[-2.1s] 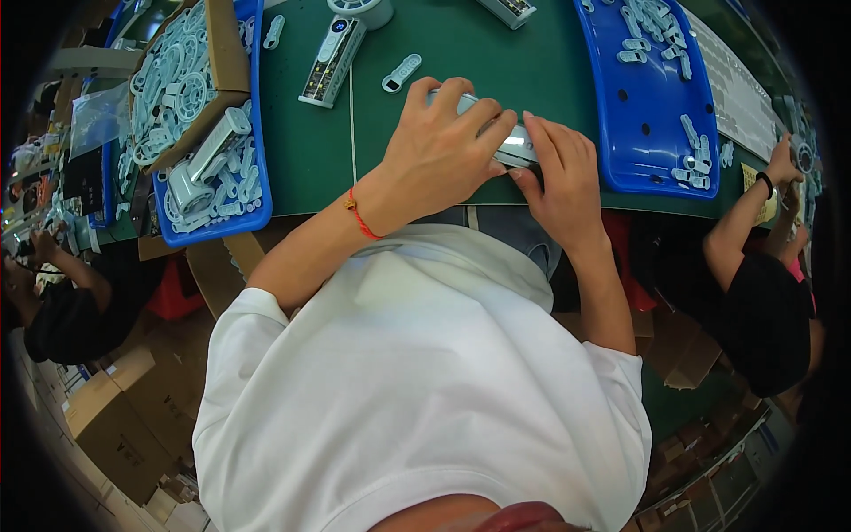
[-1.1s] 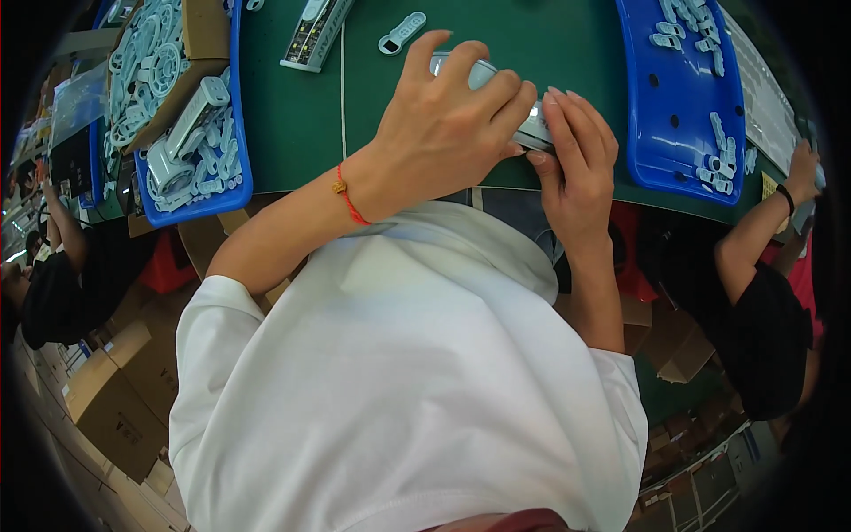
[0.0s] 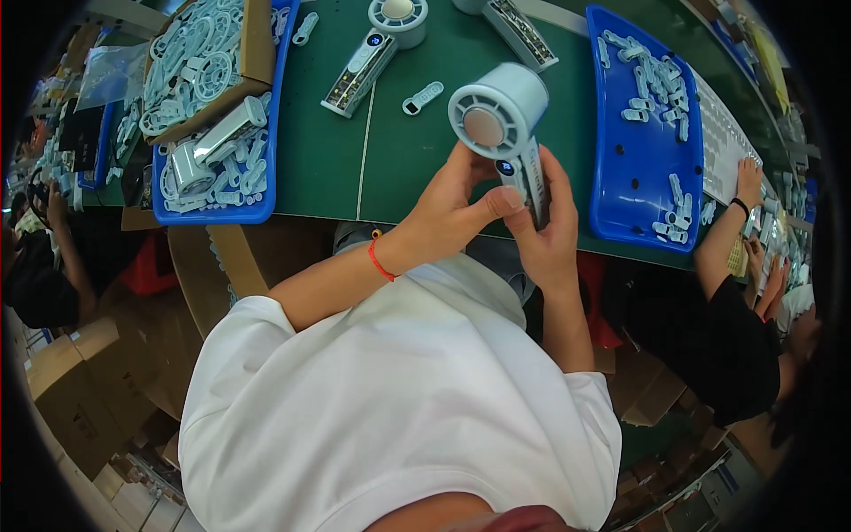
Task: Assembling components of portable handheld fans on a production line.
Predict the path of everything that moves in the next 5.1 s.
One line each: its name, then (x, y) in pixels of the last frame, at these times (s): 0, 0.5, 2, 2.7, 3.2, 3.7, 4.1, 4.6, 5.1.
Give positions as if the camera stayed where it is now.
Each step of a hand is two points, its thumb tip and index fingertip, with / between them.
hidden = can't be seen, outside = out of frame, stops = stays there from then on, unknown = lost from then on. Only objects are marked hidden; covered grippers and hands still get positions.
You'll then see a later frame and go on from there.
light blue handheld fan: (512, 144) (517, 145) (503, 137) (517, 122) (511, 122) (522, 132) (528, 137) stops
small light blue oval cover plate: (509, 177) hidden (503, 160) (508, 155) (503, 152) hidden hidden hidden hidden
left hand: (517, 198)/(505, 135) (496, 165)/(516, 141) (493, 164)/(496, 130) (511, 187)/(484, 109) (503, 174)/(481, 113) (503, 181)/(491, 119) (506, 183)/(497, 121) stops
right hand: (500, 204)/(534, 148) (496, 199)/(534, 149) (495, 187)/(520, 143) (519, 168)/(530, 149) (515, 156)/(524, 145) (537, 149)/(521, 121) (541, 153)/(514, 116) stops

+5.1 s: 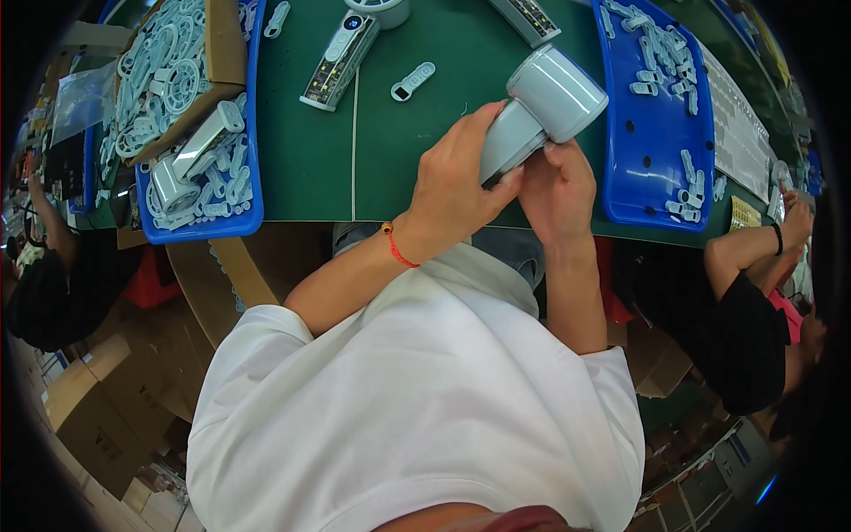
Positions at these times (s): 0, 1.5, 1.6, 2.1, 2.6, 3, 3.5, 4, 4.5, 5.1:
light blue handheld fan: (535, 120) (443, 136) (443, 133) (462, 125) (487, 142) (486, 128) (485, 128) (496, 128) (500, 125) (511, 124)
small light blue oval cover plate: hidden hidden hidden (438, 169) (470, 178) (475, 164) (476, 160) (490, 159) (496, 156) (507, 156)
left hand: (516, 168)/(498, 106) (430, 135)/(466, 138) (424, 135)/(465, 140) (435, 116)/(497, 114) (463, 129)/(518, 123) (468, 135)/(511, 127) (462, 146)/(510, 116) (485, 198)/(517, 161) (502, 190)/(483, 129) (501, 229)/(474, 122)
right hand: (552, 139)/(521, 97) outside outside (555, 102)/outside (541, 86)/(496, 35) (536, 41)/(498, 17) (528, 25)/(479, 20) (563, 25)/(492, 25) (478, 181)/(489, 90) (472, 183)/(482, 118)

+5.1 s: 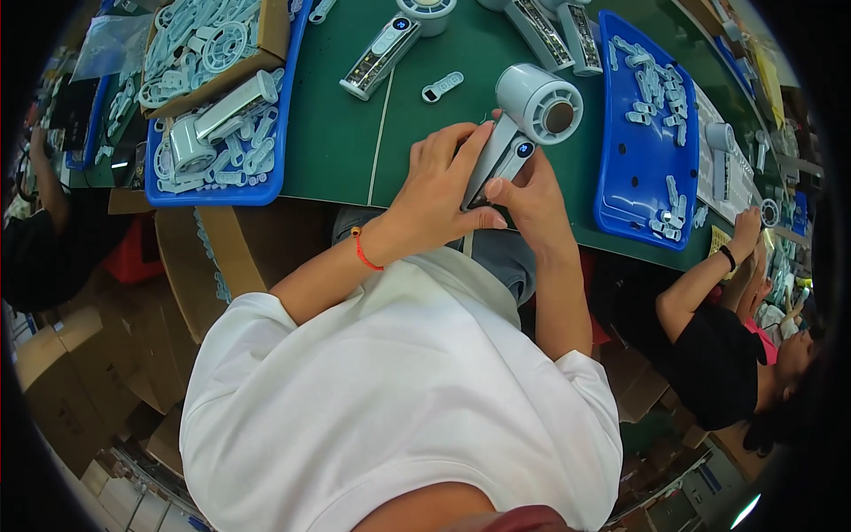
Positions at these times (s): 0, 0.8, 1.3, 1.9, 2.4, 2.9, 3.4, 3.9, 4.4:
light blue handheld fan: (521, 133) (501, 133) (508, 120) (510, 118) (532, 119) (519, 98) (499, 102) (503, 97) (526, 96)
small light blue oval cover plate: (515, 161) (488, 157) hidden hidden hidden hidden (507, 136) (523, 121) (546, 122)
left hand: (501, 227)/(490, 127) (484, 161)/(466, 94) (481, 139)/(489, 131) (504, 146)/(472, 138) (519, 143)/(502, 132) (500, 118)/(470, 132) (519, 193)/(503, 92) (507, 169)/(488, 94) (528, 157)/(505, 110)
right hand: (484, 178)/(495, 126) (462, 174)/(481, 124) (470, 166)/(534, 109) (470, 171)/(542, 110) (483, 178)/(558, 116) (479, 167)/(538, 95) (511, 155)/(517, 102) (511, 119)/(525, 135) (557, 116)/(547, 144)

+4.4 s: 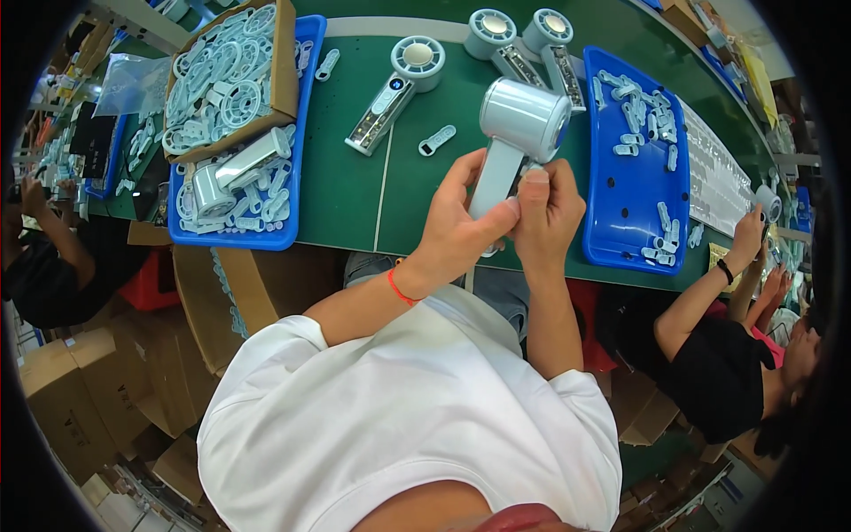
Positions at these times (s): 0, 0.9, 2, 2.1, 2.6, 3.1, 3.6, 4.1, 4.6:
light blue handheld fan: (512, 149) (446, 156) (471, 193) (478, 191) (479, 175) (474, 171) (485, 169) (499, 169) (502, 173)
light blue handheld fan with open handle: hidden outside (492, 93) (491, 90) stops
small light blue oval cover plate: (531, 173) (557, 45) hidden hidden (523, 225) (528, 238) (502, 203) (507, 206) (510, 208)
left hand: (515, 207)/(496, 161) (453, 210)/(440, 159) (475, 244)/(462, 194) (476, 240)/(465, 187) (479, 225)/(463, 171) (478, 223)/(474, 172) (494, 225)/(480, 163) (511, 251)/(480, 157) (504, 239)/(478, 163)
right hand: (539, 168)/(534, 192) (569, 20)/(547, 20) (493, 138)/(519, 128) (511, 125)/(530, 98) (519, 225)/(522, 207) (530, 235)/(528, 207) (503, 211)/(512, 187) (509, 210)/(516, 190) (510, 209)/(520, 201)

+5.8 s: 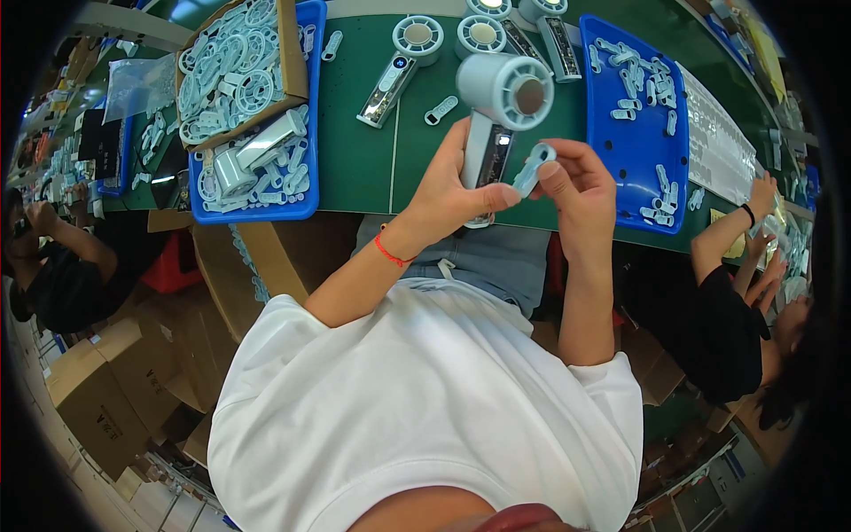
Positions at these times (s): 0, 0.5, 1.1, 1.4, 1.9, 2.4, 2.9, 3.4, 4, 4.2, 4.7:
light blue handheld fan: (497, 125) (505, 125) (515, 129) (516, 132) (533, 147) (531, 141) (552, 183) (490, 165) stops
small light blue oval cover plate: (533, 170) (521, 164) (521, 166) (519, 166) (520, 183) (519, 175) hidden hidden hidden hidden hidden
left hand: (523, 194)/(497, 120) (519, 197)/(490, 116) (516, 193)/(490, 120) (514, 190)/(495, 126) (517, 206)/(514, 157) (520, 204)/(512, 149) (467, 191)/(469, 178) (491, 188)/(504, 146) (496, 190)/(505, 157) (496, 191)/(507, 157) (499, 193)/(499, 159)
right hand: (549, 157)/(545, 135) (522, 165)/(526, 147) (522, 164)/(531, 156) (520, 162)/(531, 158) (538, 173)/(524, 115) (537, 166)/(519, 117) (505, 163)/(526, 153) (509, 193)/(509, 141) (512, 193)/(516, 157) stops

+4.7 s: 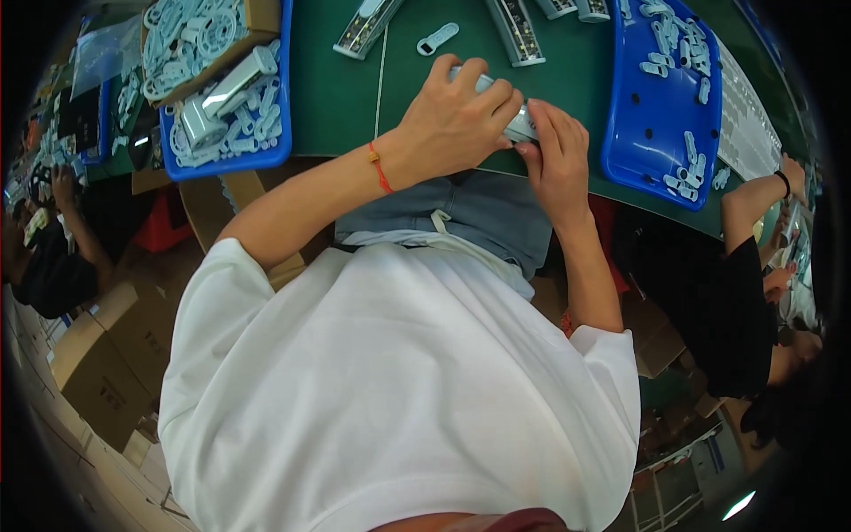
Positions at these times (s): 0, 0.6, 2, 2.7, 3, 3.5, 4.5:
light blue handheld fan: (497, 106) (498, 91) (559, 61) (499, 84) (494, 78) (467, 93) (485, 75)
left hand: (505, 139)/(507, 100) (490, 111)/(460, 59) (532, 134)/(527, 51) (485, 137)/(478, 72) (487, 132)/(471, 70) (468, 141)/(453, 86) (479, 131)/(461, 64)
right hand: (520, 138)/(531, 103) (504, 138)/(528, 94) (549, 102)/(546, 65) unknown

